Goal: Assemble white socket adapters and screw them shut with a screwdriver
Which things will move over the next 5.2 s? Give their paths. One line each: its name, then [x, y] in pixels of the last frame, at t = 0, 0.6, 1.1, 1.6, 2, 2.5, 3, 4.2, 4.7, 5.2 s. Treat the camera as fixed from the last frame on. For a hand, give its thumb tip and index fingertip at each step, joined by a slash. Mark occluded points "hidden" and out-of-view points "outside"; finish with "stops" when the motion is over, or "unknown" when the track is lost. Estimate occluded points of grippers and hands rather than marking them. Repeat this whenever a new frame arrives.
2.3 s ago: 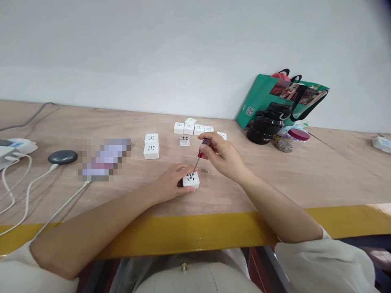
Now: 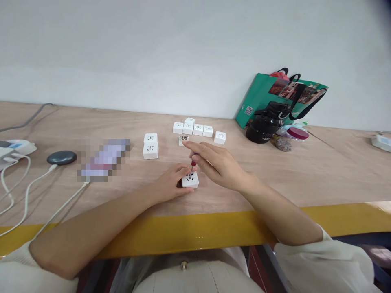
purple-handled screwdriver: [194, 162] [195, 161] [196, 159] [193, 162] [198, 160] [195, 159] [217, 148] [215, 151] [215, 152] [223, 144]
white socket adapter: [190, 180] [190, 180] [190, 180] [190, 180] [190, 180] [190, 179] [180, 178] [147, 159] stops
socket base with metal contacts: [183, 140] [183, 140] [183, 140] [183, 140] [183, 140] [183, 140] [183, 140] [183, 140] [189, 161] [187, 172]
white socket cover: [220, 138] [220, 138] [220, 138] [220, 138] [220, 138] [220, 138] hidden [207, 148] [208, 148] [212, 144]
left hand: [193, 189]/[196, 169] [192, 190]/[198, 172] [191, 189]/[199, 172] [191, 190]/[197, 173] [191, 190]/[199, 172] [192, 189]/[199, 172] [180, 185]/[187, 172] [189, 165]/[188, 149] [187, 167]/[191, 158] [185, 179]/[188, 162]
right hand: [197, 158]/[183, 147] [198, 156]/[184, 147] [197, 155]/[187, 147] [197, 156]/[184, 149] [195, 156]/[188, 145] [198, 155]/[187, 141] [217, 134]/[213, 133] [211, 154]/[209, 146] [210, 154]/[208, 146] [213, 147]/[215, 143]

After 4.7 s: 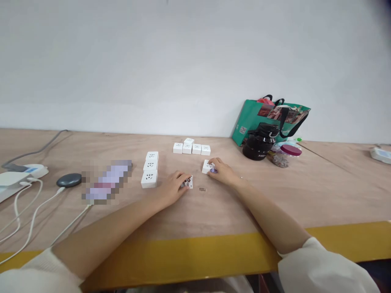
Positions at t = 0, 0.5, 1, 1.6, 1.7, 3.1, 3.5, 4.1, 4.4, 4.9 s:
purple-handled screwdriver: [214, 171] [221, 163] [200, 191] [203, 189] [211, 173] [215, 172] [210, 174] [200, 182] [200, 185] [199, 191]
socket base with metal contacts: [188, 181] [185, 193] hidden hidden hidden hidden hidden hidden hidden hidden
white socket cover: [207, 167] [210, 163] [187, 189] [187, 190] [188, 190] [189, 191] [190, 194] [190, 195] stops
left hand: [187, 186]/[192, 177] [186, 199]/[189, 181] [188, 205]/[184, 175] [186, 201]/[188, 179] [185, 199]/[189, 181] [186, 202]/[190, 183] [190, 203]/[191, 185] stops
right hand: [210, 173]/[208, 165] [212, 166]/[213, 162] [190, 199]/[184, 187] [194, 196]/[186, 182] [202, 177]/[198, 171] [212, 175]/[208, 175] [206, 177]/[204, 179] [190, 190]/[190, 191] [192, 191]/[190, 193] [193, 194]/[192, 198]

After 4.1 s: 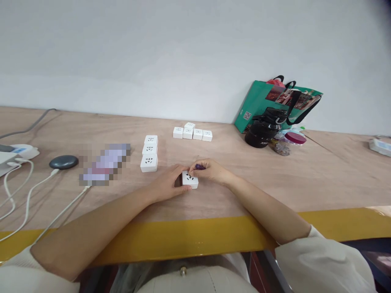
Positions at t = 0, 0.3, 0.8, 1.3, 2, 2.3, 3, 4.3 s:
purple-handled screwdriver: [201, 167] [200, 170] [199, 176] [205, 157] [203, 159] [201, 162] [197, 167] [198, 165]
right hand: [191, 174]/[190, 176] [192, 176]/[190, 178] [193, 179]/[192, 183] [208, 138]/[206, 150] [203, 150]/[202, 157] [202, 151]/[200, 158] [198, 159]/[188, 156] [197, 161]/[186, 151]

